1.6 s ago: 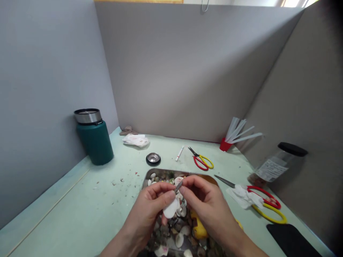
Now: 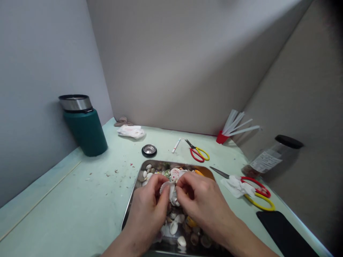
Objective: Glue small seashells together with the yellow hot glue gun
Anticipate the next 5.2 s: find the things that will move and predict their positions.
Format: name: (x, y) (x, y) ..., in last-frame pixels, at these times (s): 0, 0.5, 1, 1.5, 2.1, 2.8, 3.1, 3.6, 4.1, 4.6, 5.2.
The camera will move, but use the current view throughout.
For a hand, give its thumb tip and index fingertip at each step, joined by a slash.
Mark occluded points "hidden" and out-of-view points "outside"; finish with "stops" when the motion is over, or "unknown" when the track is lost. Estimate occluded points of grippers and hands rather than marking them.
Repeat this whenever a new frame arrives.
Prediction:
small metal hair clip: (174, 183) (173, 184) (173, 185) (173, 185) (169, 175) (170, 179) stops
left hand: (171, 187)/(171, 187) (171, 191)/(174, 190) (171, 187)/(171, 190) (170, 188)/(171, 190) (166, 177)/(163, 179) (175, 180)/(173, 179) (174, 181)/(174, 181) (175, 181)/(174, 180) (175, 181)/(177, 178) (174, 185)/(179, 178) (172, 187)/(177, 177)
right hand: (182, 187)/(181, 194) (181, 187)/(182, 194) (180, 187)/(181, 194) (180, 187)/(180, 193) (181, 178)/(180, 179) (178, 185)/(178, 194) (178, 186)/(178, 196) (178, 185)/(176, 192) (182, 183)/(176, 184) (182, 183)/(176, 186) (180, 183)/(176, 189)

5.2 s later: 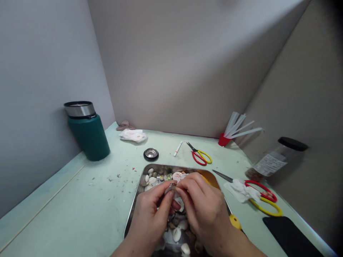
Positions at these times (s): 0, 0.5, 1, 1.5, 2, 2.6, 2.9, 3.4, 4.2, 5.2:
small metal hair clip: (174, 184) (173, 184) (173, 185) (173, 185) (170, 182) (173, 183) (175, 184) (173, 183) (174, 183) (174, 193)
left hand: (174, 193)/(179, 182) (174, 191)/(179, 181) (175, 193)/(179, 185) (176, 191)/(182, 185) (172, 185)/(177, 182) (178, 188)/(179, 181) (172, 183)/(180, 180) (171, 182)/(177, 178) (172, 184)/(178, 179) (170, 198)/(178, 188)
right hand: (182, 188)/(178, 194) (182, 188)/(180, 195) (183, 189)/(179, 196) (183, 190)/(178, 196) (181, 195)/(174, 197) (183, 189)/(183, 198) (183, 190)/(183, 199) (180, 188)/(181, 197) (180, 187)/(181, 196) (182, 195)/(177, 188)

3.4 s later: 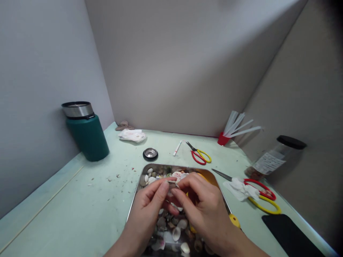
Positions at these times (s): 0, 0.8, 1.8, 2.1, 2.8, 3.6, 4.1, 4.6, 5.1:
small metal hair clip: (173, 183) (173, 183) (173, 193) (173, 193) (172, 189) (170, 183) (170, 182) (170, 180) (170, 184)
left hand: (170, 182)/(177, 178) (171, 184)/(177, 179) (169, 197)/(177, 187) (170, 197)/(178, 187) (173, 193)/(177, 183) (173, 185)/(171, 183) (170, 183)/(169, 183) (171, 181)/(170, 182) (168, 182)/(172, 183)
right hand: (179, 188)/(180, 196) (179, 187)/(180, 196) (181, 195)/(176, 188) (181, 195)/(175, 188) (181, 192)/(175, 187) (177, 188)/(180, 199) (176, 188)/(182, 205) (177, 188)/(181, 204) (179, 189)/(176, 195)

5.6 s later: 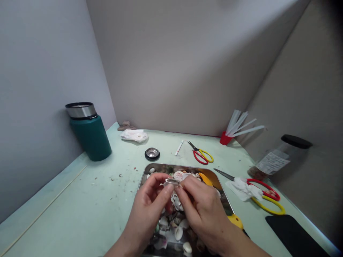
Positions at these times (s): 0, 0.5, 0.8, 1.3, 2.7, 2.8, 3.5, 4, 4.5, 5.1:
flat white seashell: (170, 186) (168, 190) (169, 193) (169, 195) (172, 195) (173, 197) (171, 194) (170, 189) stops
left hand: (174, 184)/(172, 180) (173, 184)/(172, 185) (173, 183)/(170, 187) (173, 183)/(170, 190) (176, 189)/(177, 194) (175, 187)/(176, 192) (173, 184)/(173, 185) (177, 186)/(175, 183) (170, 181)/(170, 183) (173, 181)/(172, 181)
right hand: (179, 189)/(184, 203) (175, 192)/(176, 211) (173, 190)/(179, 213) (172, 191)/(180, 219) (181, 190)/(181, 195) (180, 190)/(179, 193) (178, 192)/(180, 192) (183, 188)/(181, 191) (181, 188)/(181, 195) (180, 189)/(179, 193)

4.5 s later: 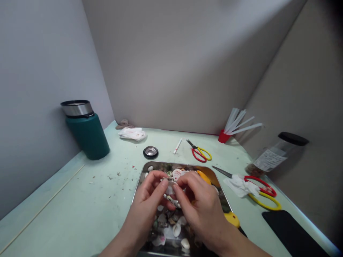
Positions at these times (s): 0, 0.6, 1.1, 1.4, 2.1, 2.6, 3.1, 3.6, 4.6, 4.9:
small metal hair clip: (170, 179) (169, 179) (170, 181) (169, 183) (171, 187) (171, 188) (174, 185) (173, 183) stops
left hand: (168, 179)/(168, 180) (171, 179)/(170, 178) (171, 183)/(173, 180) (169, 184)/(171, 180) (170, 188)/(173, 186) (166, 184)/(169, 184) (172, 184)/(174, 185) (171, 181)/(175, 183) (173, 184)/(173, 177) (171, 183)/(173, 179)
right hand: (179, 185)/(179, 192) (178, 186)/(177, 190) (179, 187)/(176, 188) (179, 189)/(175, 188) (179, 191)/(176, 190) (177, 193)/(174, 190) (181, 189)/(177, 188) (182, 187)/(176, 185) (179, 184)/(183, 193) (176, 188)/(184, 204)

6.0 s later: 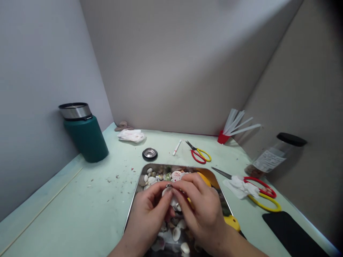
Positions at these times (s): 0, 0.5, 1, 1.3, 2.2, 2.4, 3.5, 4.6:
left hand: (176, 189)/(179, 184) (174, 190)/(178, 186) (174, 188)/(178, 185) (174, 188)/(178, 184) (174, 188)/(177, 186) (174, 187)/(177, 183) (170, 185)/(168, 183) (172, 186)/(171, 184)
right hand: (180, 190)/(172, 187) (179, 192)/(172, 190) (178, 192)/(173, 187) (179, 190)/(174, 188) (179, 191)/(173, 188) (179, 191)/(174, 188) (176, 190)/(178, 197) (175, 192)/(180, 205)

